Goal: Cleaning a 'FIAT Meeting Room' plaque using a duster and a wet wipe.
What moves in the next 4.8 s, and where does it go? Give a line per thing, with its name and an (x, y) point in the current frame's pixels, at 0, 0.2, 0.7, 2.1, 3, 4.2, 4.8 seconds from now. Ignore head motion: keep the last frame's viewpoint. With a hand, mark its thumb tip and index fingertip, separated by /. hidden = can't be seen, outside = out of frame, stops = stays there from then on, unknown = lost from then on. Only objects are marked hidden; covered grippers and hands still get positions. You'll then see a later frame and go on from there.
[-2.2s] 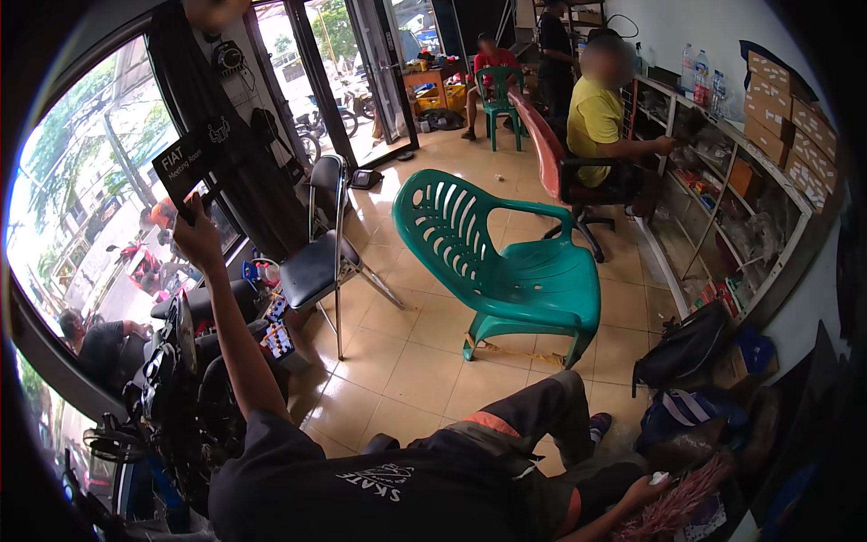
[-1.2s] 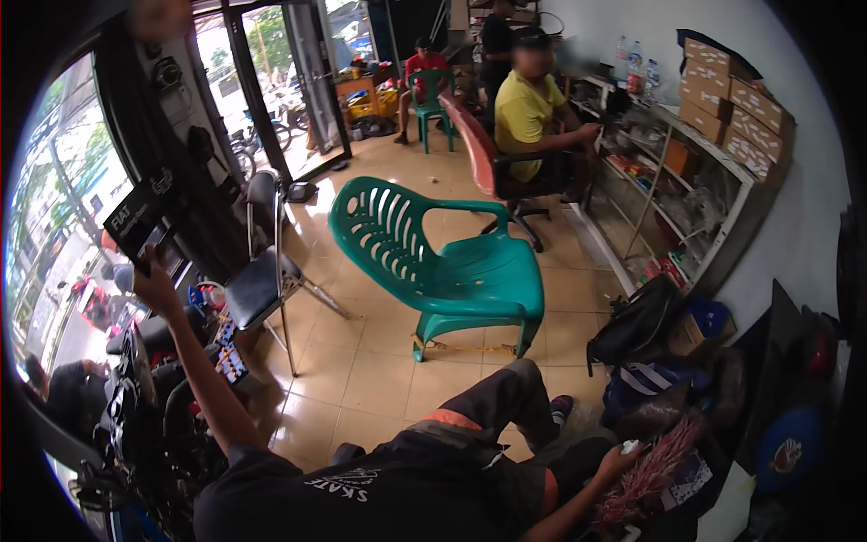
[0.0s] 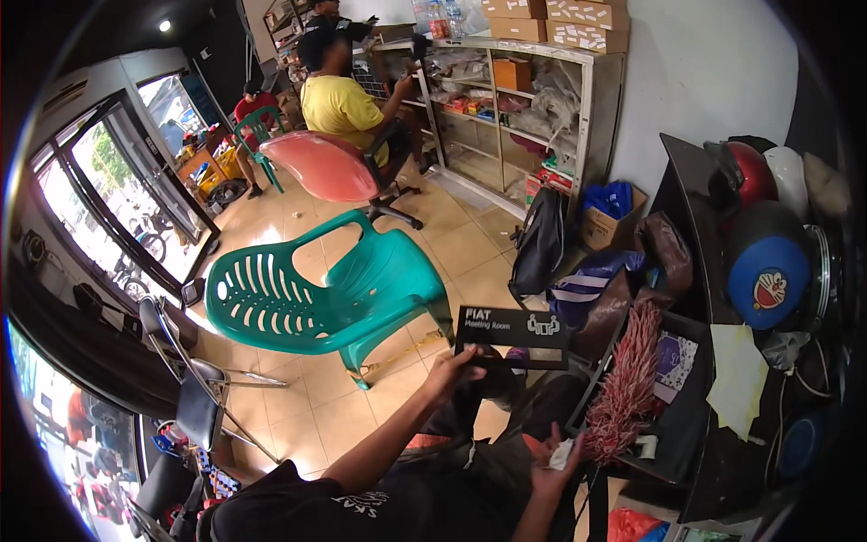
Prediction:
black FIAT Meeting Room plaque: (512, 336) (501, 362) (585, 328) (610, 365) (509, 397) (469, 395) (469, 392)
crumpled white wet wipe: (561, 454) (568, 452) (545, 433) (566, 486) (536, 410) (473, 386) (452, 403)
dark desk drawer: (599, 379) (599, 379) (599, 379) (622, 410) (626, 391) stops
left hand: (471, 350)/(481, 354) (467, 392)/(477, 386) (574, 324)/(577, 333) (612, 359)/(618, 372) (469, 404)/(475, 394) (427, 387)/(438, 392) (425, 387)/(437, 393)
right hand: (582, 436)/(557, 427) (590, 434)/(562, 428) (561, 414)/(547, 405) (590, 454)/(577, 461) (543, 417)/(546, 397) (474, 400)/(476, 400) (456, 416)/(455, 404)

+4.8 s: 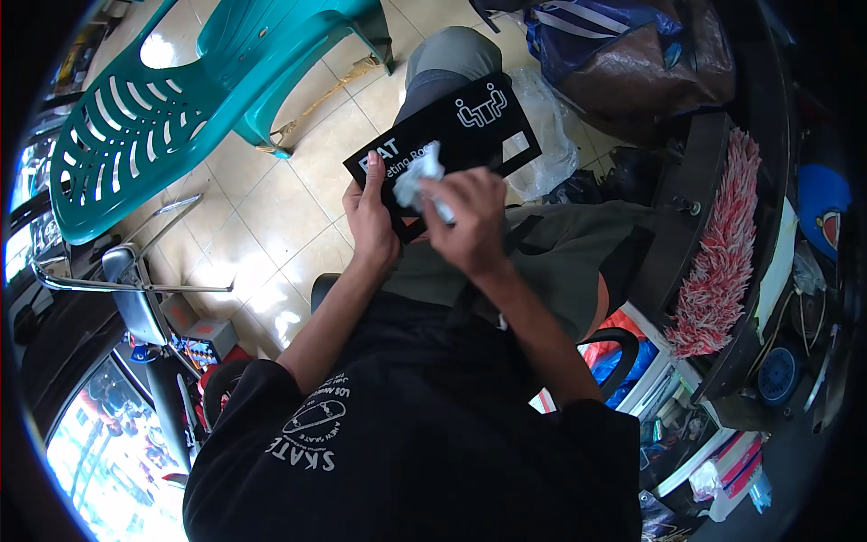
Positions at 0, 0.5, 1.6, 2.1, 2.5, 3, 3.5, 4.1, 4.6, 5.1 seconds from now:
black FIAT Meeting Room plaque: (444, 153) (441, 154) (455, 157) (456, 162) (460, 162) (468, 178) (432, 177) (447, 176) (450, 177) (452, 183)
crumpled white wet wipe: (420, 178) (448, 144) (405, 153) (489, 85) (407, 149) (406, 134) (509, 157) (525, 171) (517, 175) (512, 170)
left hand: (369, 156)/(391, 160) (376, 158)/(395, 162) (379, 163)/(396, 168) (395, 163)/(406, 159) (403, 170)/(409, 163) (407, 168)/(417, 168) (403, 126)/(397, 127) (464, 103)/(460, 72) (508, 139)/(523, 117) (490, 142)/(489, 102)
right hand: (429, 199)/(425, 181) (451, 158)/(449, 154) (418, 167)/(416, 159) (493, 97)/(495, 99) (417, 170)/(414, 162) (428, 148)/(421, 138) (510, 157)/(511, 147) (518, 168)/(520, 160) (504, 170)/(510, 160) (508, 172)/(513, 154)

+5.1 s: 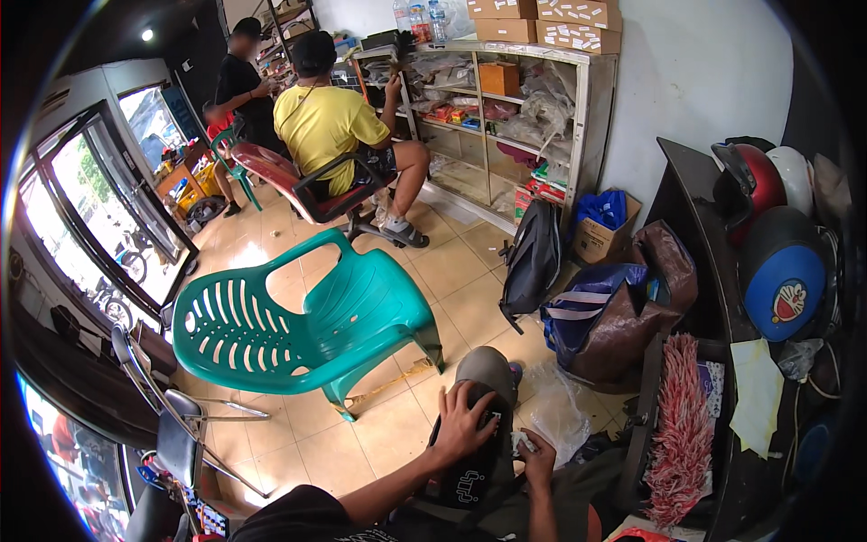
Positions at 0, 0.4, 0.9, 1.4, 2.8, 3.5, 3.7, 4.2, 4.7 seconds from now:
black FIAT Meeting Room plaque: (470, 450) (461, 455) (459, 455) (451, 441) (452, 447) stops
crumpled white wet wipe: (522, 442) (507, 443) (510, 442) (515, 440) (470, 445) (479, 452) (459, 453) (500, 433) (502, 438)
left hand: (497, 422)/(495, 394) (474, 442)/(433, 394) (467, 441)/(422, 395) (460, 424)/(446, 384) (469, 473)/(471, 410) (450, 486)/(471, 412) (452, 488)/(473, 416) (468, 483)/(470, 419) (473, 470)/(465, 419)
right hand: (518, 443)/(522, 430) (507, 443)/(503, 434) (508, 441)/(506, 432) (513, 441)/(512, 430) (475, 453)/(474, 440) (482, 458)/(486, 451) (463, 464)/(467, 456) (499, 436)/(504, 429) (501, 439)/(508, 436)

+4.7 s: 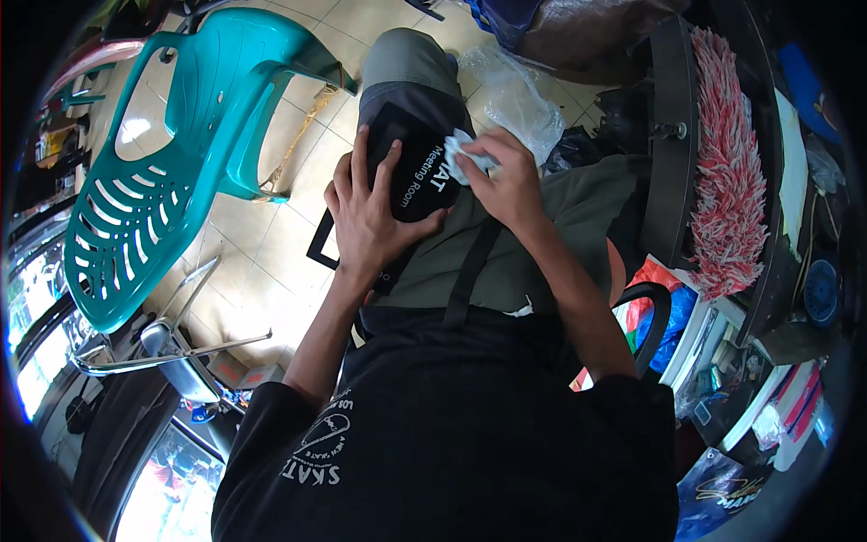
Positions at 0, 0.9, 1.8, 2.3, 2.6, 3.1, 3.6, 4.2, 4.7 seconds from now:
black FIAT Meeting Room plaque: (390, 196) (385, 202) (390, 172) (396, 172) (387, 168) (399, 159) (422, 152) stops
crumpled white wet wipe: (463, 156) (404, 177) (366, 186) (354, 218) (357, 198) (482, 136) (460, 133) (388, 168) hidden
left hand: (439, 213)/(400, 143) (322, 201)/(317, 184) (296, 213)/(371, 170) (319, 213)/(369, 177) (311, 216)/(350, 178) (316, 191)/(368, 168) (334, 175)/(378, 159) (329, 175)/(367, 159) (337, 179)/(373, 163)
right hand: (463, 157)/(471, 151) (424, 186)/(416, 173) (379, 202)/(378, 198) (371, 234)/(362, 233) (375, 214)/(366, 213) (502, 146)/(495, 114) (463, 134)/(473, 121) (405, 179)/(410, 173) (426, 198)/(412, 192)

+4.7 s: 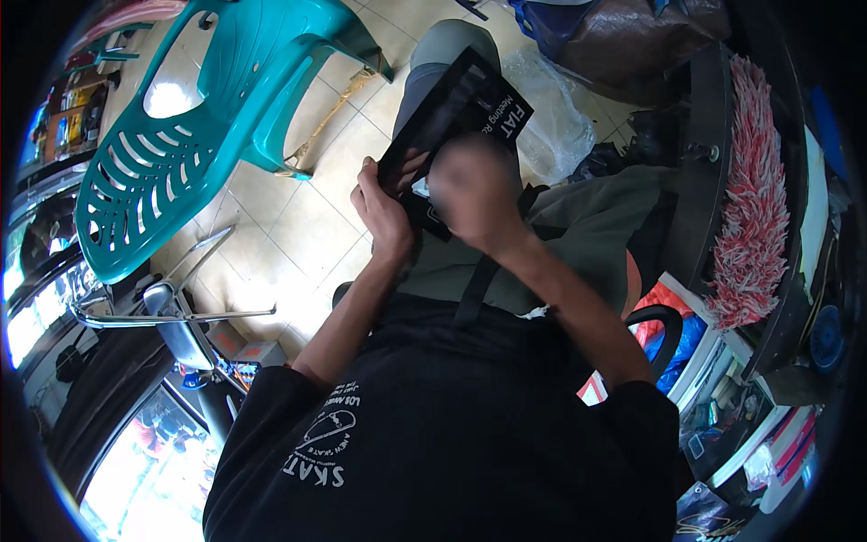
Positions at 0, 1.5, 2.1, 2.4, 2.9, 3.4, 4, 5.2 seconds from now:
crumpled white wet wipe: hidden (402, 136) (425, 117) (405, 131) (484, 71) (478, 65) (434, 102) (447, 79)
left hand: (366, 156)/(403, 147) (366, 150)/(401, 150) (372, 145)/(411, 144) (368, 150)/(395, 148) (381, 143)/(420, 147) (379, 142)/(415, 147) (373, 148)/(405, 154) (369, 144)/(406, 151)
right hand: (453, 187)/(440, 179) (417, 147)/(414, 135) (433, 125)/(432, 111) (409, 137)/(405, 127) (483, 67)/(485, 67) (482, 78)/(486, 72) (442, 109)/(446, 110) (455, 99)/(457, 87)

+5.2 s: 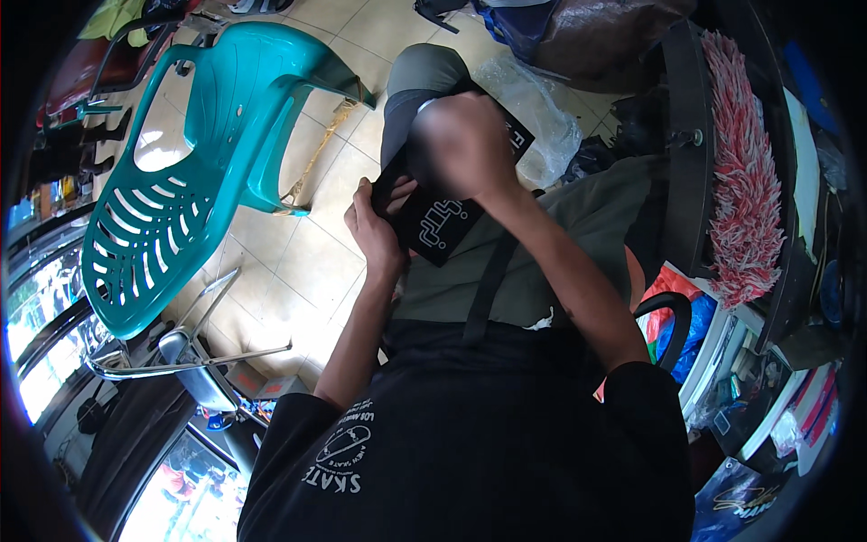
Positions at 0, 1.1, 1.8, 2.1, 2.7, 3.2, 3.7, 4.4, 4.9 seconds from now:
crumpled white wet wipe: (424, 107) (462, 226) (482, 234) (485, 228) (502, 246) (511, 230) (507, 237) (538, 243) (542, 223)
left hand: (360, 181)/(396, 183) (358, 176)/(319, 148) (431, 218)/(402, 190) (459, 226)/(444, 189) (458, 226)/(442, 186) (445, 219)/(438, 187) (434, 217)/(439, 193) (429, 212)/(435, 190) (463, 223)/(431, 164)
right hand: (435, 126)/(435, 114) (438, 230)/(459, 223) (461, 224)/(472, 223) (463, 218)/(476, 214) (472, 231)/(482, 231) (491, 205)/(486, 229) (481, 207)/(486, 233) (520, 201)/(507, 242) (531, 191)/(527, 220)

